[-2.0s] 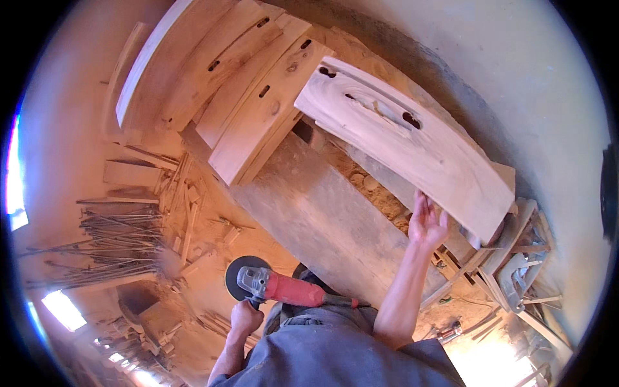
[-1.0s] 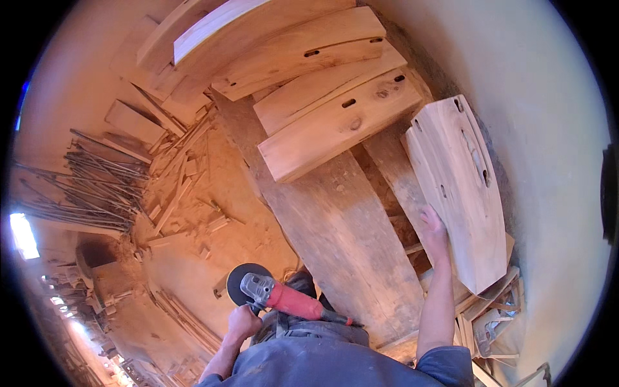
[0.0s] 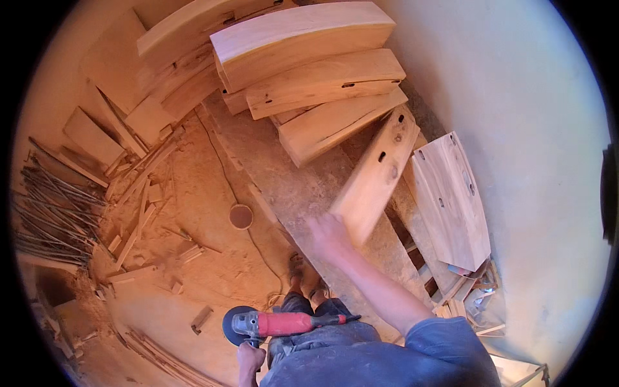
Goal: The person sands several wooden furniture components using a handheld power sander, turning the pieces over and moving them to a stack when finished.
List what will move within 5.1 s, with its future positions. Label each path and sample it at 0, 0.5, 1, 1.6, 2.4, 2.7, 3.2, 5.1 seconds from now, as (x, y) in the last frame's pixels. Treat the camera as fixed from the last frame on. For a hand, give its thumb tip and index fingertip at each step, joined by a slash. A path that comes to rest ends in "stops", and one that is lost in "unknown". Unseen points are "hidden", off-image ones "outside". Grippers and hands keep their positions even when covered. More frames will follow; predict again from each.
red power sander: (268, 325) (246, 315) (249, 312) (262, 325) (376, 323) (393, 334) (372, 318) (374, 315)
knotty wooden plank with two slots: (375, 174) (385, 182) (368, 279) (388, 318) stops
left hand: (259, 352)/(256, 352) (233, 340)/(229, 340) (230, 336)/(227, 337) (244, 350)/(239, 350) (354, 339)/(348, 333) (369, 341)/(366, 331) (358, 323)/(348, 315) (358, 321)/(350, 311)
right hand: (317, 236)/(311, 221) (357, 204)/(396, 195) (367, 306)/(382, 281) (391, 334)/(404, 318) (359, 366)/(363, 355) (368, 377)/(370, 380) (355, 368)/(355, 360) (361, 366)/(362, 359)

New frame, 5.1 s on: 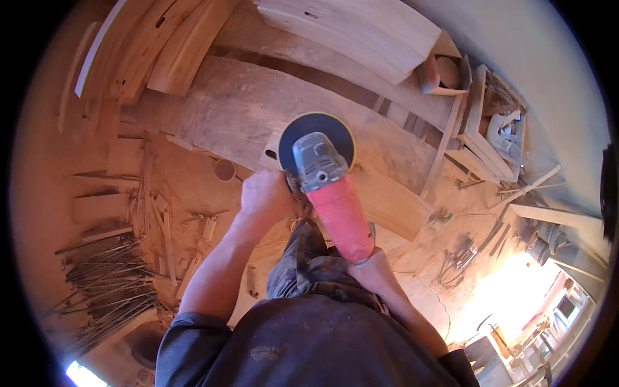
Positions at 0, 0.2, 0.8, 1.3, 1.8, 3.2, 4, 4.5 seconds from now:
red power sander: (327, 184) (371, 208) (404, 219) (346, 175) (332, 182) (353, 215) (364, 248) (364, 250)
left hand: (297, 197)/(283, 189) (347, 217)/(332, 210) (370, 227)/(366, 223) (301, 189)/(299, 184) (295, 186)/(285, 181) (310, 223)/(303, 219) (335, 254)/(327, 247) (339, 258)/(330, 252)
right hand: (351, 262)/(355, 252) (377, 281)/(379, 275) (397, 292)/(402, 294) (363, 263)/(369, 265) (348, 261)/(353, 253) (361, 288)/(365, 282) (360, 312)/(364, 305) (362, 315)/(365, 305)

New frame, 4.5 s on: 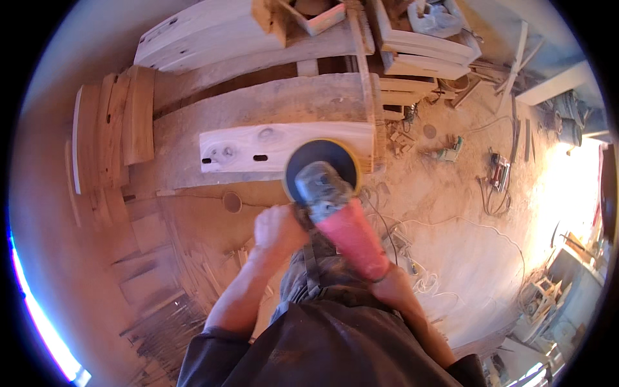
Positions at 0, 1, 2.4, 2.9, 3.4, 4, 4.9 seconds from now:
red power sander: (335, 206) (385, 212) (247, 163) (257, 150) (244, 167) (358, 191) (214, 191)
left hand: (304, 224)/(294, 222) (350, 220)/(342, 214) (221, 184)/(217, 184) (224, 176)/(221, 174) (219, 190)/(215, 192) (316, 209)/(314, 206) (195, 215)/(195, 214)
right hand: (370, 279)/(375, 268) (395, 282)/(398, 270) (302, 224)/(310, 217) (306, 230)/(314, 231) (294, 234)/(303, 227) (392, 269)/(397, 268) (271, 237)/(283, 221)

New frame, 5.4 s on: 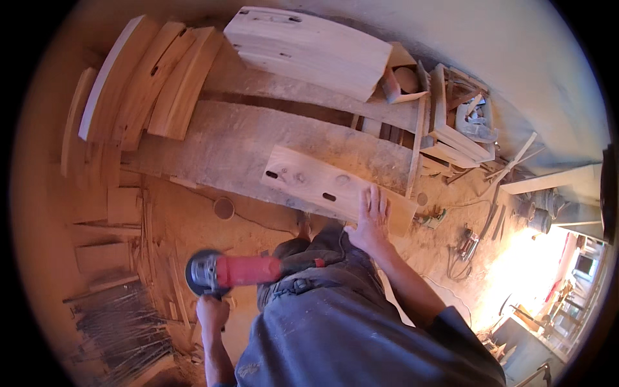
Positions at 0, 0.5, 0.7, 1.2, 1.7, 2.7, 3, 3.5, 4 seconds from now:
red power sander: (230, 271) (254, 294) (259, 296) (260, 299) (251, 265) (350, 169) (318, 163) (422, 200) (404, 184)
knotty wooden plank with two slots: (337, 189) (342, 168) (348, 150) (358, 156) (362, 157) (355, 156) stops
left hand: (221, 302)/(218, 305) (256, 327)/(257, 329) (260, 323)/(261, 325) (262, 305)/(260, 308) (243, 306)/(237, 309) (313, 178)/(312, 177) (285, 173)/(281, 170) (396, 203)/(391, 200) (374, 187)/(372, 187)
right hand: (350, 223)/(364, 188) (378, 183)/(363, 145) (359, 169)/(358, 126) (356, 173)/(342, 139) (341, 192)/(342, 164) (375, 243)/(378, 242) (354, 233)/(354, 226) (423, 271)/(425, 272) (413, 259)/(416, 260)

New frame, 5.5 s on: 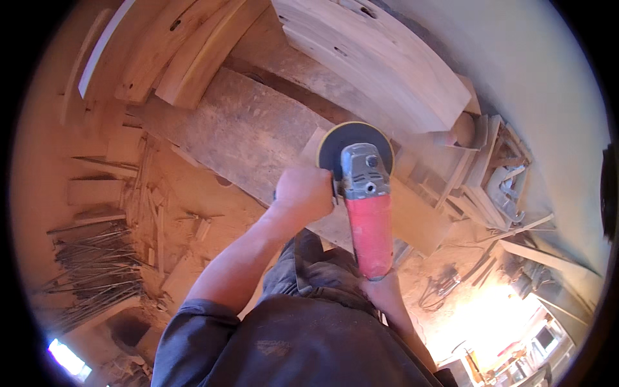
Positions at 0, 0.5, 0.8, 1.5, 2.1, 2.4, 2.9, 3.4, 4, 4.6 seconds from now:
red power sander: (366, 195) (427, 262) (423, 269) (425, 268) (427, 273) (374, 250) (428, 283) (379, 232) (364, 204) (362, 188)
left hand: (321, 195)/(318, 189) (407, 256)/(403, 250) (400, 268)/(396, 261) (405, 263)/(401, 256) (404, 267)/(402, 262) (352, 259)/(346, 251) (407, 283)/(406, 278) (340, 243)/(336, 236) (321, 210)/(319, 209) (316, 195)/(314, 192)
right hand: (361, 276)/(365, 276) (395, 322)/(394, 322) (396, 324)/(396, 319) (398, 323)/(397, 323) (396, 329)/(394, 325) (376, 316)/(381, 302) (396, 336)/(397, 338) (377, 305)/(381, 304) (365, 288)/(370, 289) (373, 274)/(376, 264)

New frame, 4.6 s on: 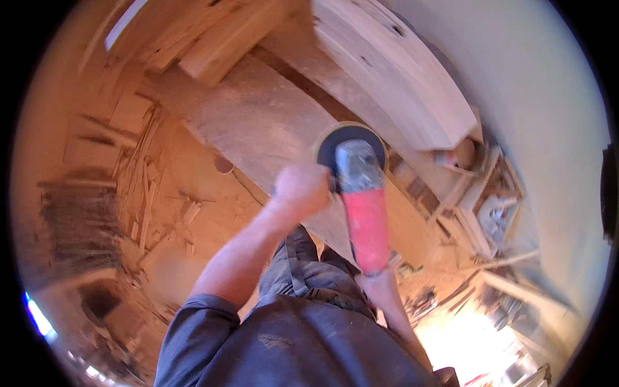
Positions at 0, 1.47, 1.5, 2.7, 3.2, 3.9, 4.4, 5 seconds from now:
red power sander: (362, 191) (238, 261) (235, 266) (258, 276) (272, 256) (393, 233) (357, 194) (397, 262)
knotty wooden plank with two slots: (389, 208) (389, 208) (389, 208) (393, 162) (376, 211) stops
left hand: (317, 189)/(316, 186) (214, 292)/(209, 291) (213, 297)/(208, 297) (241, 309)/(239, 307) (247, 287)/(242, 286) (353, 239)/(352, 233) (315, 190)/(312, 186) (372, 255)/(371, 248)
right hand: (359, 276)/(364, 267) (351, 257)/(369, 226) (359, 248)/(380, 217) (398, 190)/(409, 149) (367, 229)/(376, 199) (381, 300)/(385, 297) (346, 277)/(352, 275) (364, 321)/(364, 320)

